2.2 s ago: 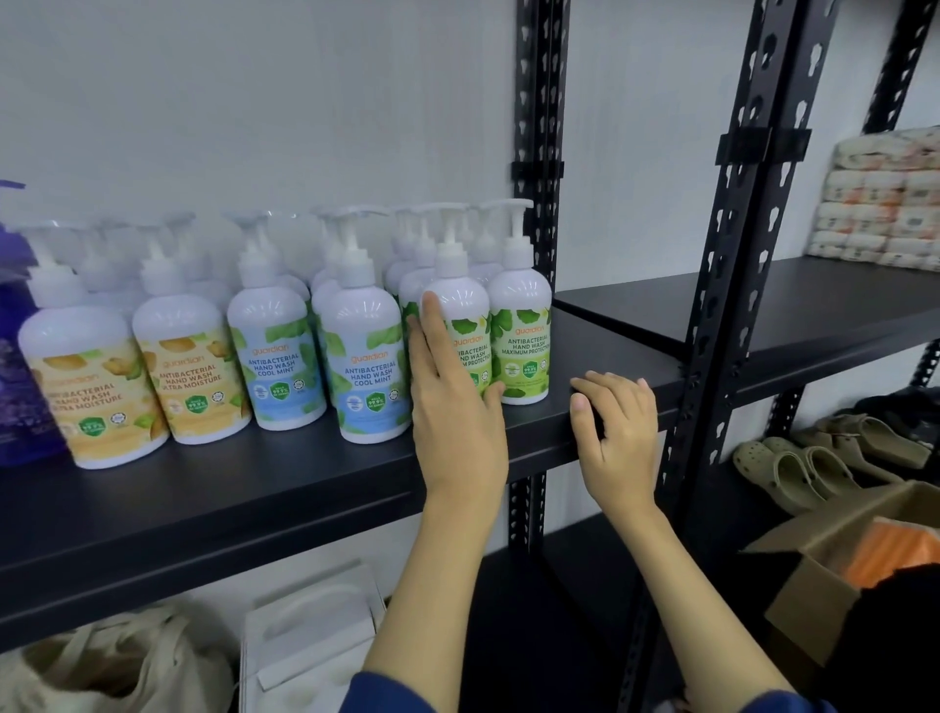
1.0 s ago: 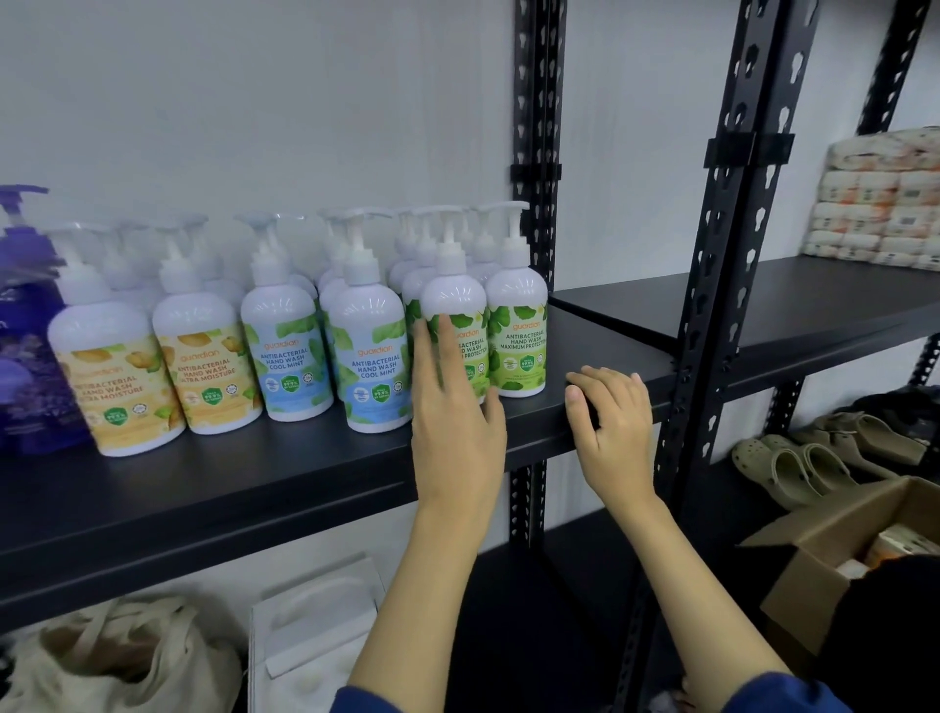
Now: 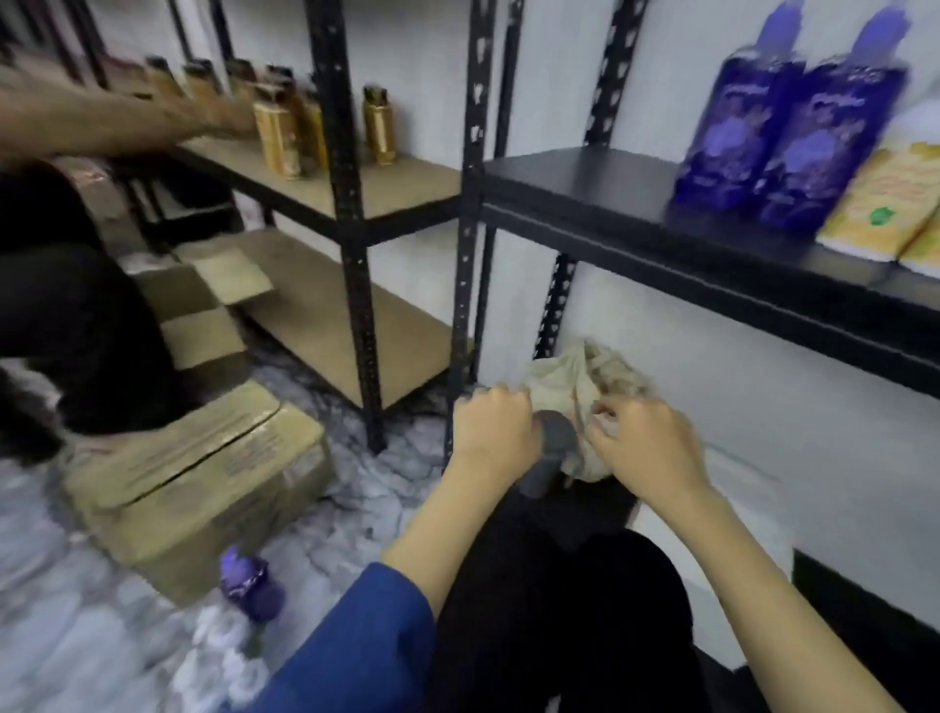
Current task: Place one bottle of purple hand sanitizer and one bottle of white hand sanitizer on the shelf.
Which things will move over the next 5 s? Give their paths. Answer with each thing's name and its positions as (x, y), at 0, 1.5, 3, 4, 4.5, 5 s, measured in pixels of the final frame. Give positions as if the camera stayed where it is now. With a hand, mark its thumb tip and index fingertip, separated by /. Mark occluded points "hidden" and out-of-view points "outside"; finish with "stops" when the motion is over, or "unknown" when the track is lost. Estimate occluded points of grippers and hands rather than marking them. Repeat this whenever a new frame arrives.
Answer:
white pump bottle with blue label: (244, 679) (237, 654) (177, 456) (440, 77) (664, 30) (693, 61)
purple pump bottle: (253, 587) (225, 600) (242, 427) (582, 46) (790, 59) (809, 100)
left hand: (532, 411)/(518, 394) (264, 657)/(219, 672) (228, 475)/(162, 480) (443, 152)/(351, 98) (651, 80)/(578, 25) (688, 104)/(620, 56)
right hand: (592, 408)/(594, 406) (233, 644)/(223, 593) (234, 458)/(261, 391) (502, 92)/outside (710, 90)/(849, 15) (718, 137)/(846, 69)

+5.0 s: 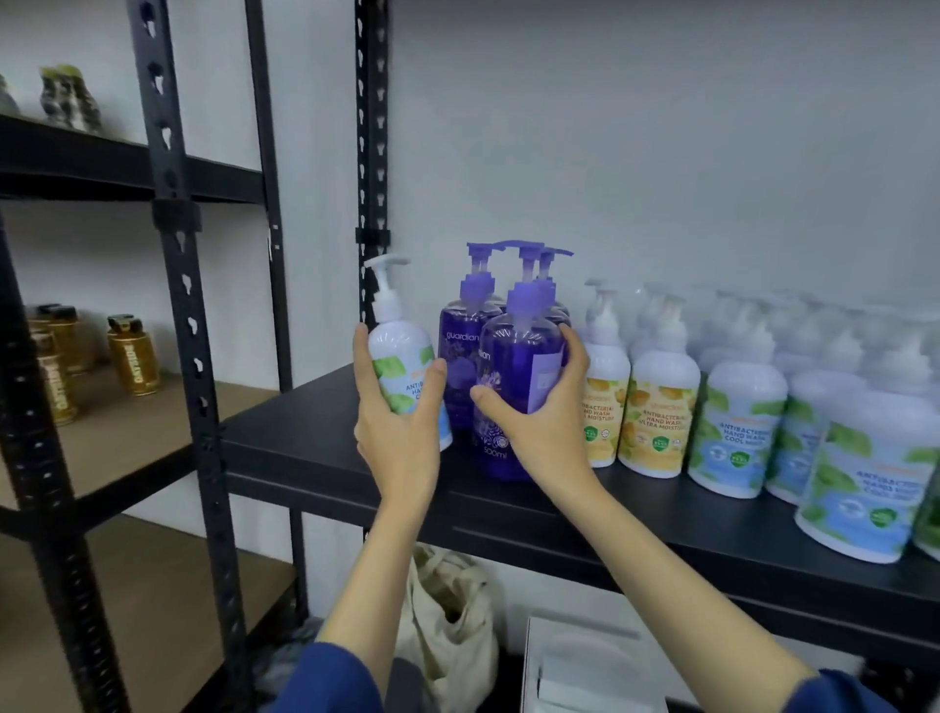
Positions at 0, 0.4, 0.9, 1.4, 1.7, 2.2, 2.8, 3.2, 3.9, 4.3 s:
white pump bottle with blue label: (404, 368) (412, 372) (414, 372) (419, 373) (420, 374) (422, 373) (422, 373) (423, 374) (695, 412) (769, 435)
left hand: (437, 361)/(364, 325) (448, 366)/(376, 324) (449, 367)/(376, 326) (454, 369)/(382, 325) (455, 370)/(383, 326) (455, 372)/(384, 327) (456, 372)/(385, 327) (457, 371)/(385, 328) (749, 405)/(637, 338) (817, 447)/(723, 367)
right hand: (472, 387)/(553, 323) (462, 415)/(544, 322) (456, 437)/(521, 330) (478, 437)/(551, 325) (478, 440)/(549, 328) (471, 434)/(546, 325) (477, 433)/(545, 328) (477, 431)/(548, 323) outside outside

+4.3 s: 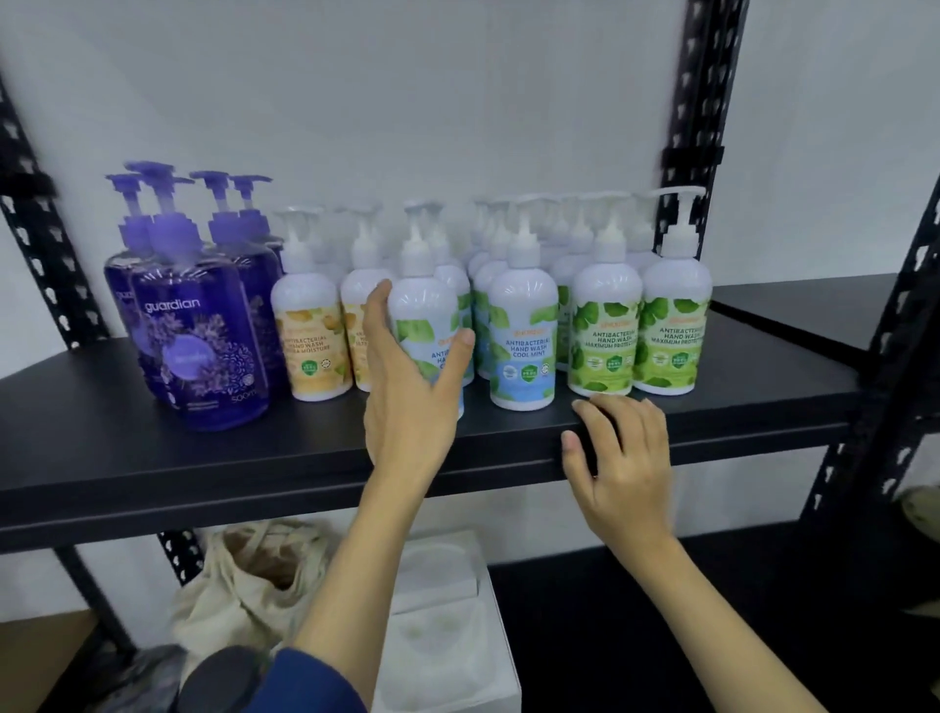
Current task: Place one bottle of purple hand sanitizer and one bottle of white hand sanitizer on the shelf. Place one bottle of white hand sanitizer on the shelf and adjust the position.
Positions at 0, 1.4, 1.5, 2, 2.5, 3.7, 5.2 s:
white pump bottle with blue label: (426, 326) (450, 331) (451, 330) (454, 332) stops
left hand: (467, 328)/(387, 272) (490, 387)/(421, 291) (478, 391)/(428, 295) (483, 387)/(428, 292) (354, 419)/(332, 385) unknown
right hand: (574, 420)/(583, 399) (575, 419)/(582, 399) (575, 418)/(582, 399) (574, 418)/(584, 398) (521, 453)/(525, 429) unknown

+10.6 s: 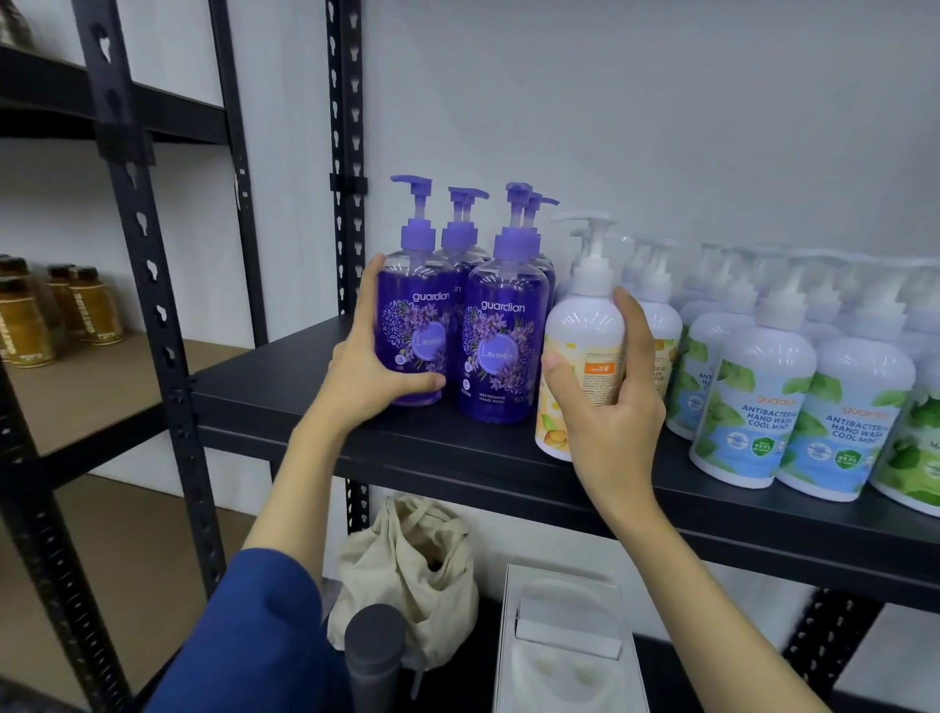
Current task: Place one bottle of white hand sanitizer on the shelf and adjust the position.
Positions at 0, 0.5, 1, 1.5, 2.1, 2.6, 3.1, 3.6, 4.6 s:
white pump bottle with yellow label: (580, 368) (580, 367) (580, 367) (580, 367) (644, 370) (651, 383) (645, 380) (642, 377) (654, 376)
left hand: (448, 378)/(385, 255) (453, 382)/(391, 257) (461, 379)/(393, 257) (453, 377)/(392, 258) (535, 436)/(527, 418) (538, 450)/(532, 433) stops
right hand: (552, 356)/(615, 294) (553, 358)/(615, 296) (552, 356)/(613, 295) (552, 356)/(613, 295) (612, 350)/(680, 295) (591, 409)/(701, 335) (586, 397)/(695, 326) (586, 415)/(676, 325) (607, 417)/(699, 348)

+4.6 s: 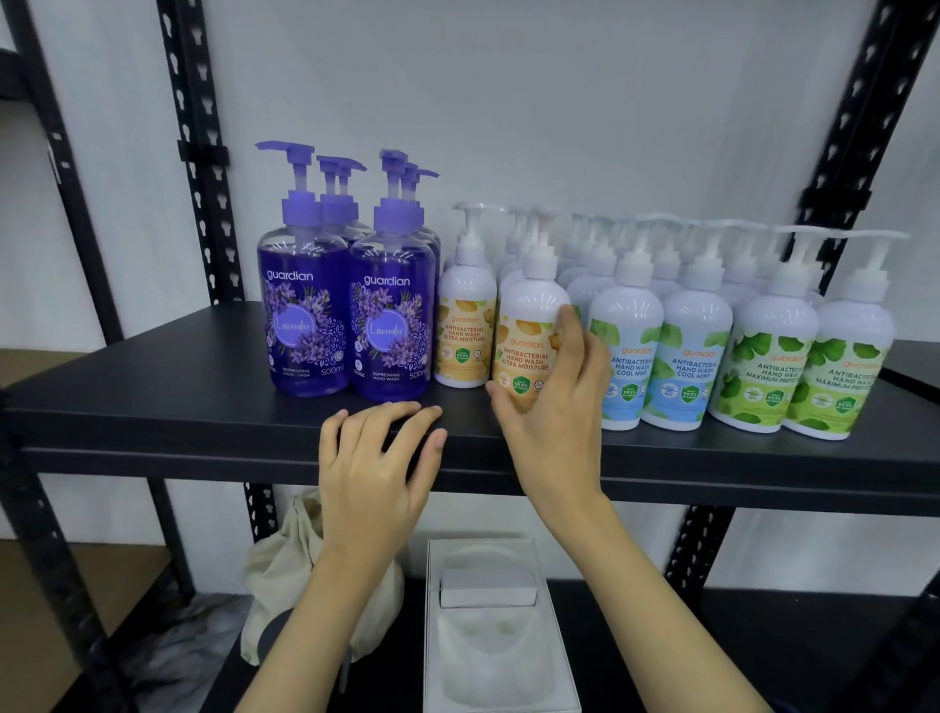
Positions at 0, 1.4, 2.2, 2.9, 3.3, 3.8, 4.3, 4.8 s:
right hand: (496, 383)/(569, 309) (475, 404)/(481, 388) unknown

